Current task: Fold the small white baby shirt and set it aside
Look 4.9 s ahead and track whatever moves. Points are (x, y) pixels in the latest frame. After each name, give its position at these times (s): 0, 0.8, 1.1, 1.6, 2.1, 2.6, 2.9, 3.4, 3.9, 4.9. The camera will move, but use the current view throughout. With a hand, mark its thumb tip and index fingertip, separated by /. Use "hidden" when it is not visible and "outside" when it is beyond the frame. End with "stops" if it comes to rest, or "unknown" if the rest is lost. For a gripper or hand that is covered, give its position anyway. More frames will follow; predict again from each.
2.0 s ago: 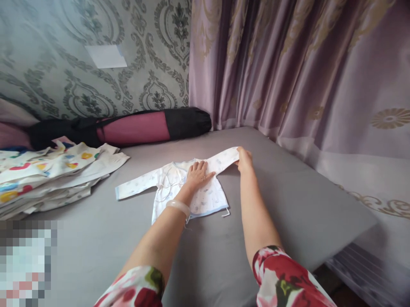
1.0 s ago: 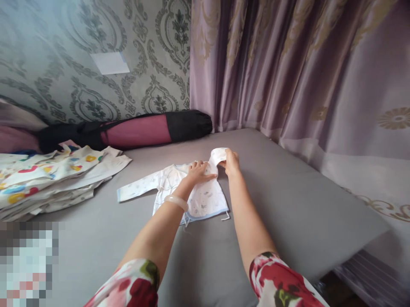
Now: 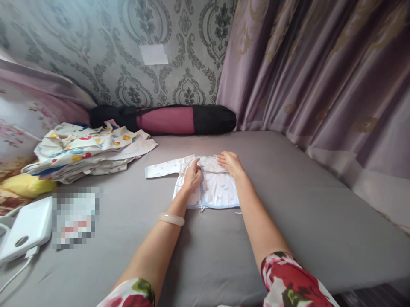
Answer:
left hand: (198, 171)/(201, 160) (199, 171)/(202, 166) (201, 169)/(203, 169) (203, 170)/(204, 168) (204, 172)/(203, 164) (206, 171)/(205, 164) (207, 171)/(204, 164) (205, 171)/(203, 164) (206, 170)/(203, 164) (152, 171)/(146, 171)
right hand: (222, 153)/(220, 154) (203, 170)/(203, 163) (210, 169)/(214, 161) (223, 166)/(227, 159) (208, 171)/(203, 163) (212, 166)/(210, 158) (215, 165)/(215, 158) (211, 165)/(212, 157) (211, 165)/(213, 157) (187, 163)/(183, 161)

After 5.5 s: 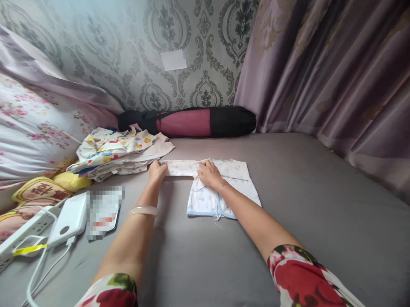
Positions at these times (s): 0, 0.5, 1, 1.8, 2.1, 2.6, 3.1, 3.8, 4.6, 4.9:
left hand: (166, 167)/(165, 166) (171, 148)/(171, 149) (195, 148)/(193, 152) (200, 160)/(202, 159) (199, 174)/(203, 166) (209, 173)/(205, 166) (218, 172)/(215, 165) (217, 171)/(214, 162) (218, 172)/(211, 164) (218, 172)/(211, 164)
right hand: (199, 171)/(198, 165) (196, 170)/(197, 166) (204, 163)/(201, 161) (231, 162)/(226, 165) (225, 170)/(224, 167) (230, 171)/(230, 163) (221, 176)/(218, 166) (223, 173)/(223, 163) (226, 172)/(234, 164) (226, 172)/(235, 166)

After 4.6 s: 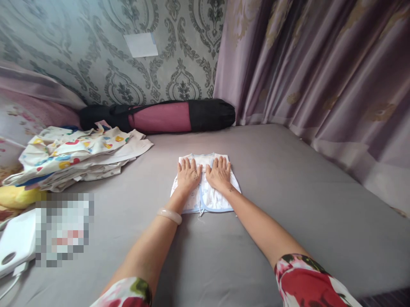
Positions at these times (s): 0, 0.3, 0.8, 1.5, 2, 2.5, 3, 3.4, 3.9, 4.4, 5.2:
left hand: (200, 167)/(193, 159) (201, 167)/(193, 159) (201, 172)/(196, 161) (199, 183)/(198, 170) (200, 195)/(200, 181) (170, 195)/(169, 186) (169, 201)/(164, 207) (174, 205)/(168, 210) (174, 201)/(172, 193) (176, 207)/(176, 195) (168, 215)/(174, 213)
right hand: (208, 166)/(216, 158) (208, 166)/(217, 159) (206, 172)/(206, 161) (204, 187)/(204, 173) (203, 196)/(202, 181) (242, 203)/(251, 212) (231, 210)/(232, 217) (248, 193)/(248, 198) (239, 197)/(239, 195) (241, 207)/(234, 199) (251, 208)/(243, 207)

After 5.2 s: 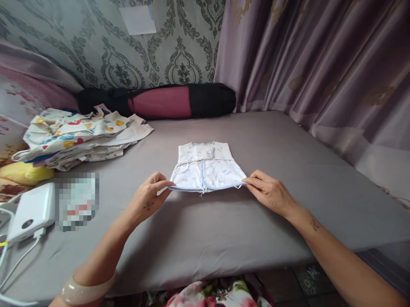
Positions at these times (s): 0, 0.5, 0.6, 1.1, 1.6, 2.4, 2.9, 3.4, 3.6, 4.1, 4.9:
small white baby shirt with blue trim: (206, 166) (206, 162) (206, 159) (206, 154) stops
left hand: (171, 188)/(177, 188) (175, 172)/(178, 167) (176, 171)/(177, 164) (180, 169)/(184, 158) (182, 165)/(184, 154) (185, 160)/(185, 150) (187, 157)/(186, 149) (198, 147)/(195, 145) (203, 150)/(204, 145) (202, 152)/(200, 146) (204, 154)/(200, 147)
right hand: (249, 183)/(241, 184) (241, 167)/(237, 166) (240, 166)/(237, 162) (233, 171)/(232, 153) (227, 168)/(226, 151) (224, 164)/(225, 149) (224, 160)/(223, 147) (214, 151)/(215, 144) (206, 152)/(204, 145) (205, 153)/(204, 146) unknown

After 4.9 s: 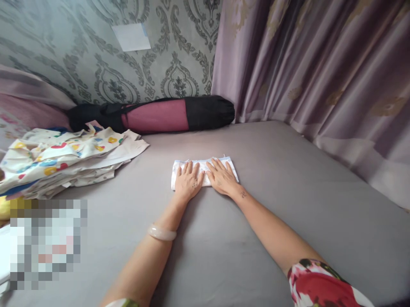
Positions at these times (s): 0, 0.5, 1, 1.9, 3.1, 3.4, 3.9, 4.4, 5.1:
left hand: (203, 173)/(198, 164) (194, 169)/(190, 162) (192, 172)/(187, 164) (185, 170)/(182, 163) (198, 170)/(194, 162) (202, 172)/(202, 163) (197, 170)/(199, 165) (174, 168)/(177, 163) (163, 168)/(166, 163)

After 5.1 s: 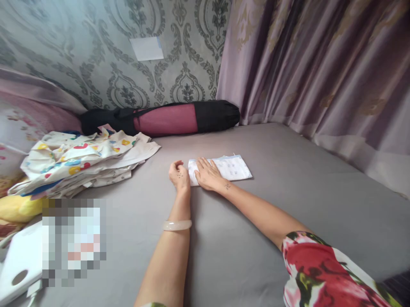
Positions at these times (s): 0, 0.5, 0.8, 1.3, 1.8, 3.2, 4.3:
left hand: (179, 167)/(182, 162) (175, 168)/(173, 164) (174, 168)/(172, 165) (174, 168)/(171, 165) (174, 168)/(171, 165) (181, 164)/(180, 159) (212, 167)/(207, 161)
right hand: (196, 171)/(197, 162) (194, 172)/(196, 163) (186, 172)/(188, 162) (185, 173)/(186, 164) (199, 173)/(199, 163) (217, 170)/(216, 162) (227, 165)/(227, 157)

